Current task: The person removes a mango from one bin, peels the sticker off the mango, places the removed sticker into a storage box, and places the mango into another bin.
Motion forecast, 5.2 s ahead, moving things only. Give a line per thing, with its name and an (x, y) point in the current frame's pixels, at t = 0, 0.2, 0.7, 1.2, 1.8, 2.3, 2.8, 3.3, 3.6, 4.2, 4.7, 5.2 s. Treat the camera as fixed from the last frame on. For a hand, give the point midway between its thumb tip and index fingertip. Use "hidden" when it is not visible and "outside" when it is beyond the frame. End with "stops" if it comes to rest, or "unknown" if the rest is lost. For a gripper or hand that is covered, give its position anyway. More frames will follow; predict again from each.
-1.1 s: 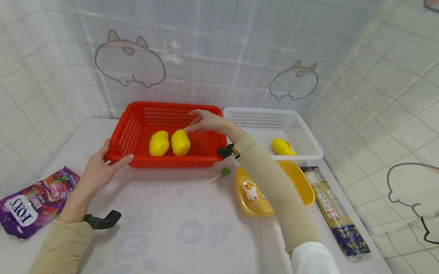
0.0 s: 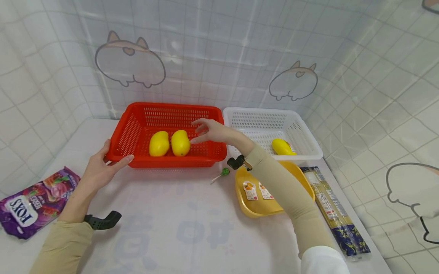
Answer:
right hand: (184, 133) (188, 135) (197, 139) (205, 141) (222, 141) (237, 139) (251, 135) (260, 133) (264, 132) (273, 132) (276, 138) (279, 146)

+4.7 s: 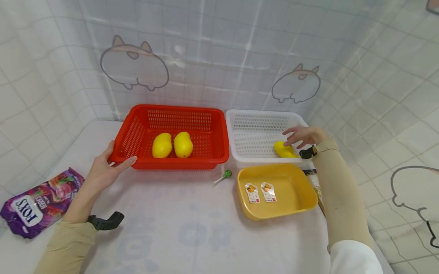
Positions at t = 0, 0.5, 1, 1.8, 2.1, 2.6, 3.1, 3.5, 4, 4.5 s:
yellow mango: (285, 150) (285, 150) (283, 151) (281, 149) (281, 148) (281, 148) (280, 146) (280, 145) stops
right hand: (278, 139) (281, 147) (280, 149) (278, 147) (278, 147) (277, 146) (275, 144) (275, 142) stops

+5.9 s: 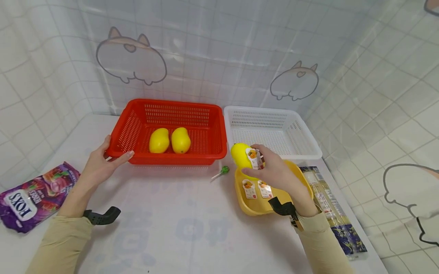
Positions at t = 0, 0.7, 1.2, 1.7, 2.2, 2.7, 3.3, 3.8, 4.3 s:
yellow mango: (246, 159) (222, 181) (205, 199) (206, 199) (207, 199) (206, 198) (202, 199) stops
white fruit sticker with orange picture: (254, 158) (230, 179) (212, 195) (211, 195) (212, 194) (211, 194) (206, 195) stops
left hand: (111, 143) (111, 143) (111, 142) (111, 141) (162, 162) (189, 199) (193, 200) stops
right hand: (241, 160) (214, 180) (198, 198) (199, 198) (199, 197) (198, 196) (198, 194) (201, 192) (202, 189)

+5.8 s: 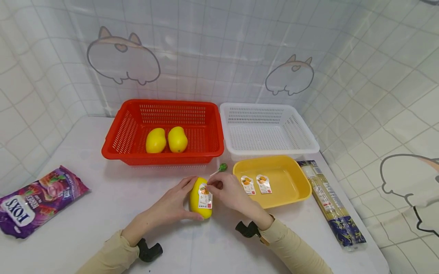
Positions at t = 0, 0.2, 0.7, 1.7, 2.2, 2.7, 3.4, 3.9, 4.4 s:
white fruit sticker with orange picture: (205, 196) (205, 197) (205, 197) (203, 195) (202, 194) (212, 186) (220, 183) (233, 180) (247, 177)
right hand: (199, 188) (199, 189) (199, 188) (198, 189) (199, 187) (208, 180) (216, 181) (229, 178) (243, 176)

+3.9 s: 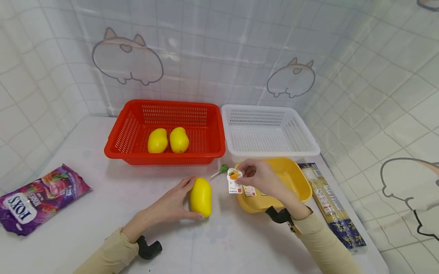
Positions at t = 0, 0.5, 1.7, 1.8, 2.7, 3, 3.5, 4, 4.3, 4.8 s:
white fruit sticker with orange picture: (235, 181) (249, 179) (277, 182) stops
right hand: (231, 179) (244, 177) (272, 179) stops

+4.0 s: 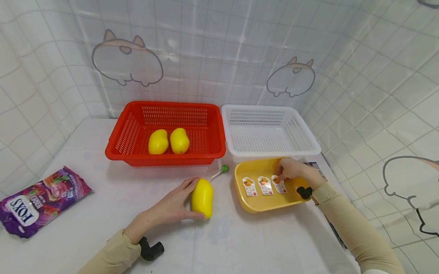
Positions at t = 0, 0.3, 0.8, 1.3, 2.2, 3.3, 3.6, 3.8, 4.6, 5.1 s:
right hand: (273, 179) (272, 179) (273, 179) (276, 179) (272, 175) (234, 179) (218, 183) (211, 183) (200, 191) (196, 193)

